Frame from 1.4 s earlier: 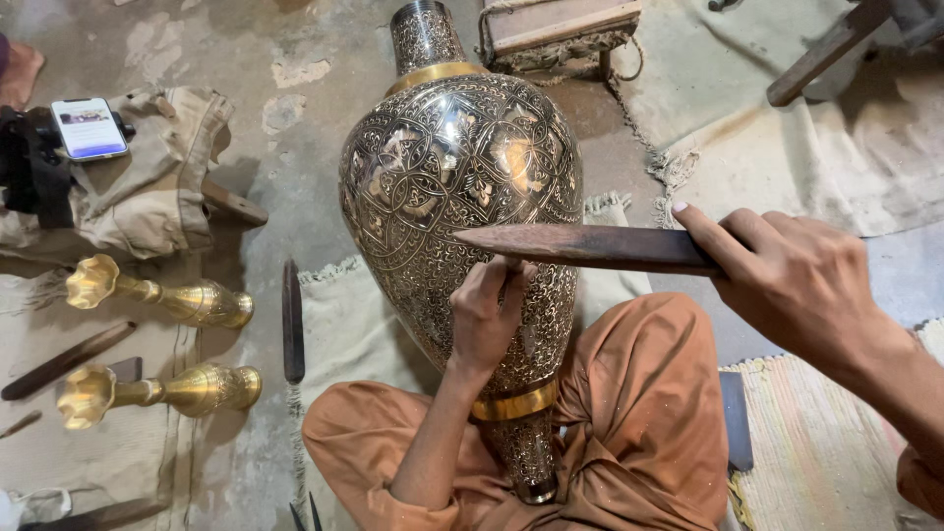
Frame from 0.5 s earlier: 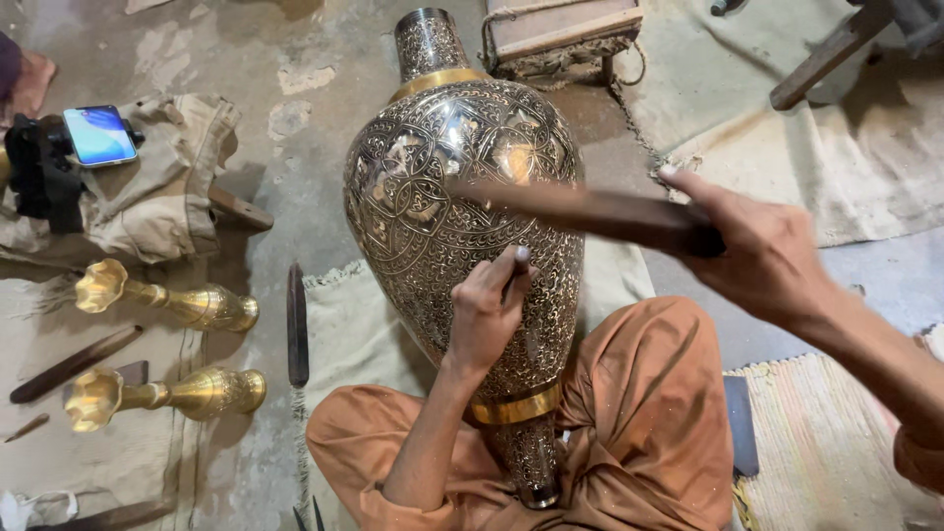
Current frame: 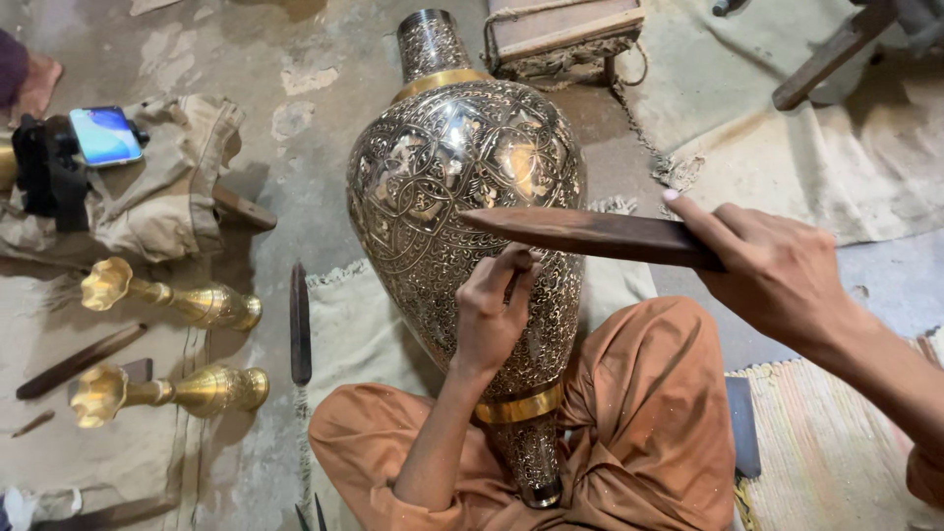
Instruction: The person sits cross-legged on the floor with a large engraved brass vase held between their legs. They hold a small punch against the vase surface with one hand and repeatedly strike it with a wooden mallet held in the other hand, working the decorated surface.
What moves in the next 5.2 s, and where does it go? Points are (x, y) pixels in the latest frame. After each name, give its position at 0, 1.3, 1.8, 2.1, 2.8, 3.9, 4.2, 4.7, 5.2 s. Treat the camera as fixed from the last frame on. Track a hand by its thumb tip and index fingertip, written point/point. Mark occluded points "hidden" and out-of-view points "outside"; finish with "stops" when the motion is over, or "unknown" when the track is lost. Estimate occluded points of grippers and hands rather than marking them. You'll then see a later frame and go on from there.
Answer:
long dark wooden mallet stick: (605, 236) (794, 90) (574, 218) (597, 127) (620, 132) (748, 229) (695, 322) (694, 317) (678, 316)
small metal punch: (519, 268) (515, 258) (518, 258) (519, 256) (525, 250) (390, 283) (351, 379) (312, 401) (469, 348)
left hand: (534, 271)/(531, 248) (536, 258)/(521, 243) (536, 257)/(525, 240) (536, 259)/(524, 239) (535, 259)/(531, 233) (414, 280)/(402, 279) (368, 370)/(353, 364) (330, 391)/(316, 393) (486, 360)/(471, 340)
right hand: (698, 251)/(674, 196) (683, 188)/(716, 175) (655, 215)/(654, 153) (637, 222)/(656, 146) (659, 221)/(674, 145) (707, 307)/(740, 293) (660, 352)/(671, 347) (657, 346)/(667, 339) (664, 385)/(674, 336)

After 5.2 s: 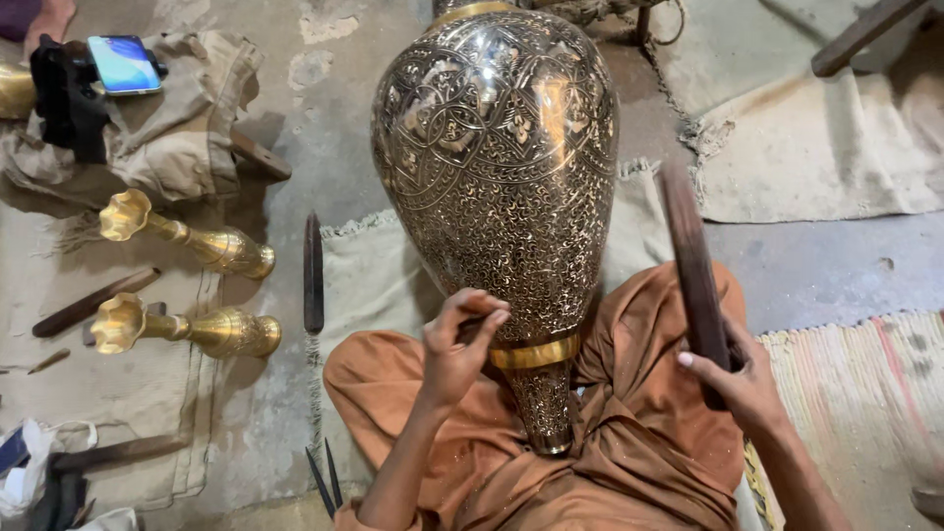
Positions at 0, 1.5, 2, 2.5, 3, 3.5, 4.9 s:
long dark wooden mallet stick: (696, 283) (654, 287) (860, 249) (635, 296) (846, 244) (693, 280) (621, 297)
small metal punch: (484, 304) (558, 291) (563, 287) (562, 289) (562, 290) (564, 290) hidden
left hand: (500, 317)/(486, 296) (552, 301)/(561, 283) (555, 300)/(560, 278) (556, 299)/(567, 278) (554, 301)/(563, 282) (557, 303)/(562, 285) (557, 303)/(573, 284)
right hand: (676, 351)/(689, 304) (702, 322)/(744, 278) (731, 296)/(767, 291) (717, 318)/(710, 288) (730, 305)/(773, 287) (714, 304)/(773, 260) (696, 322)/(694, 289)

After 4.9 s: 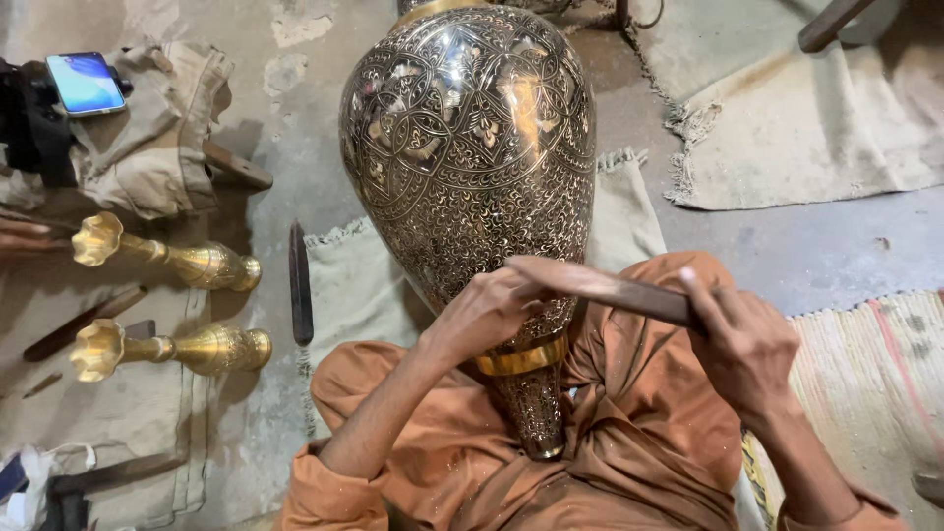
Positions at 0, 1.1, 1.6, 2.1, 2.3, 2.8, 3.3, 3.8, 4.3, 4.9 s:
long dark wooden mallet stick: (612, 291) (630, 289) (607, 290) (648, 276) (609, 287) (848, 272) (610, 286) (741, 275) (665, 310) (610, 300)
left hand: (546, 300)/(561, 281) (541, 304)/(556, 283) (535, 298)/(542, 285) (533, 301)/(545, 282) (537, 303)/(548, 282) (537, 301)/(552, 278) (534, 300)/(561, 279) (534, 299)/(565, 281) (528, 298)/(563, 282) (533, 302)/(572, 289)
right hand: (689, 312)/(685, 279) (692, 323)/(696, 277) (687, 313)/(679, 275) (684, 308)/(726, 258) (691, 307)/(690, 271) (738, 285)/(813, 243) (682, 309)/(687, 276) (668, 316)/(710, 271) (651, 324)/(681, 281) (664, 330)/(672, 291)

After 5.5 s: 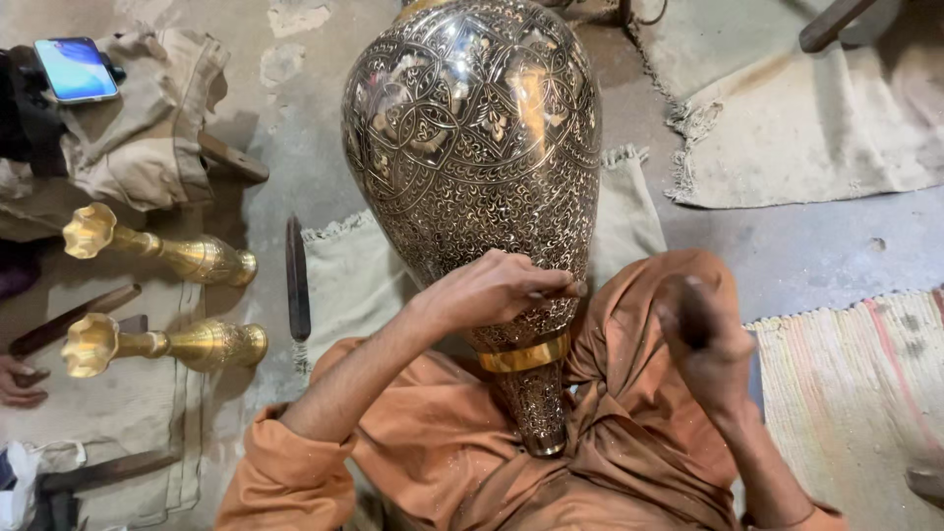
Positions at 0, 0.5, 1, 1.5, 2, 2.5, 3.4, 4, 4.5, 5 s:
long dark wooden mallet stick: (690, 310) (838, 286) (699, 277) (834, 271) (694, 282) (835, 297) (681, 277) (688, 297) (652, 273) (593, 288)
small metal punch: (566, 289) (569, 284) (565, 290) (568, 287) (566, 288) (566, 284) (562, 287) (525, 274) (499, 276) hidden
left hand: (534, 295)/(577, 277) (538, 295)/(577, 279) (547, 299)/(577, 282) (535, 296)/(571, 280) (544, 300)/(572, 282) (538, 296)/(563, 276) (539, 301)/(568, 279) (535, 291)/(529, 271) (521, 285)/(505, 260) (510, 296)/(505, 286)
right hand: (660, 316)/(688, 282) (716, 299)/(777, 276) (670, 316)/(733, 275) (702, 306)/(764, 275) (675, 308)/(735, 270) (722, 304)/(777, 277) (683, 309)/(724, 271) (692, 340)/(722, 302) (720, 304)/(727, 257) (738, 278)/(691, 241)

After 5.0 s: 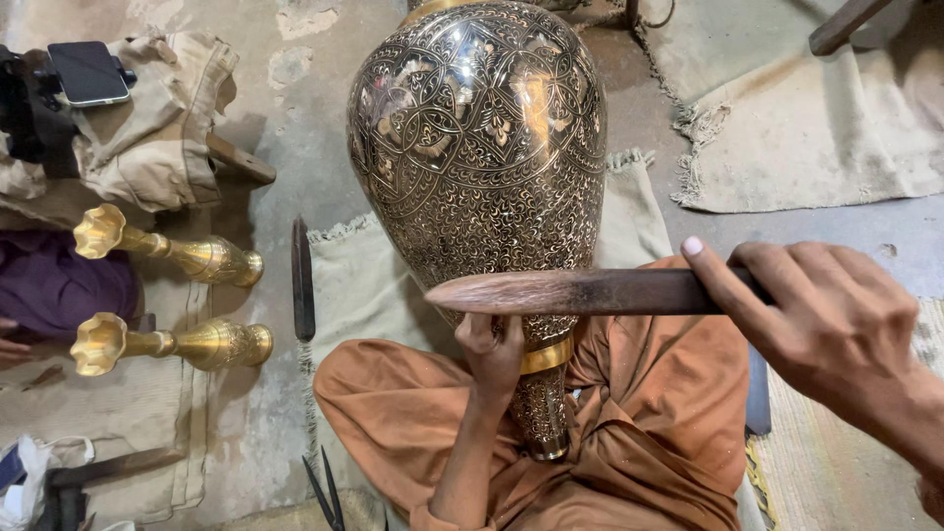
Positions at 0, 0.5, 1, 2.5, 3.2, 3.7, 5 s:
long dark wooden mallet stick: (597, 292) (561, 286) (541, 299) (529, 291) (528, 277) (569, 275) (638, 311)
left hand: (514, 299)/(509, 289) (515, 306)/(514, 296) (518, 307)/(512, 294) (519, 312)/(518, 301) (521, 300)/(514, 292) (521, 299)/(517, 285) (536, 305)/(539, 290)
right hand: (745, 283)/(697, 246) (702, 273)/(653, 232) (686, 266)/(672, 221) (652, 255)/(626, 209) (648, 272)/(625, 211) (683, 258)/(636, 226) (731, 343)/(732, 291)

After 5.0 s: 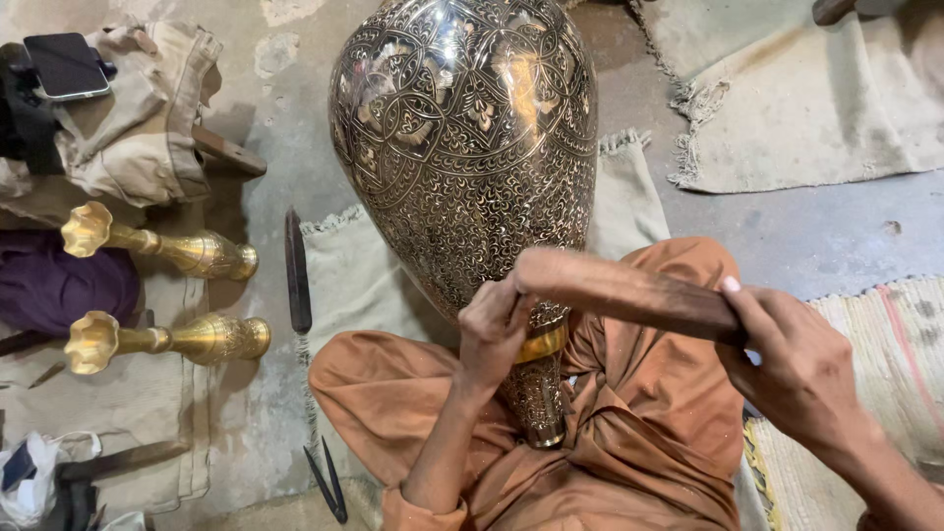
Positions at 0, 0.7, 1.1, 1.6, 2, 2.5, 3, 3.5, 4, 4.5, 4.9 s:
long dark wooden mallet stick: (634, 296) (616, 299) (643, 273) (631, 279) (595, 287) (575, 283) (569, 282) (568, 281) (586, 274) (591, 283) (604, 286)
left hand: (531, 292)/(534, 277) (529, 311)/(535, 294) (531, 295)/(518, 277) (534, 288)/(529, 282) (523, 288)/(524, 289) (525, 292)/(524, 295) (525, 291)/(528, 283) (529, 292)/(526, 280) (525, 288)/(525, 279) (523, 294)/(526, 289) (513, 287)/(511, 290)
right hand: (728, 327)/(730, 274) (698, 319)/(708, 263) (759, 292)/(745, 255) (769, 303)/(727, 267) (721, 294)/(681, 262) (704, 296)/(685, 256) (682, 295)/(687, 250) (707, 285)/(662, 253) (709, 272)/(712, 231) (724, 290)/(666, 252) (748, 295)/(695, 254)

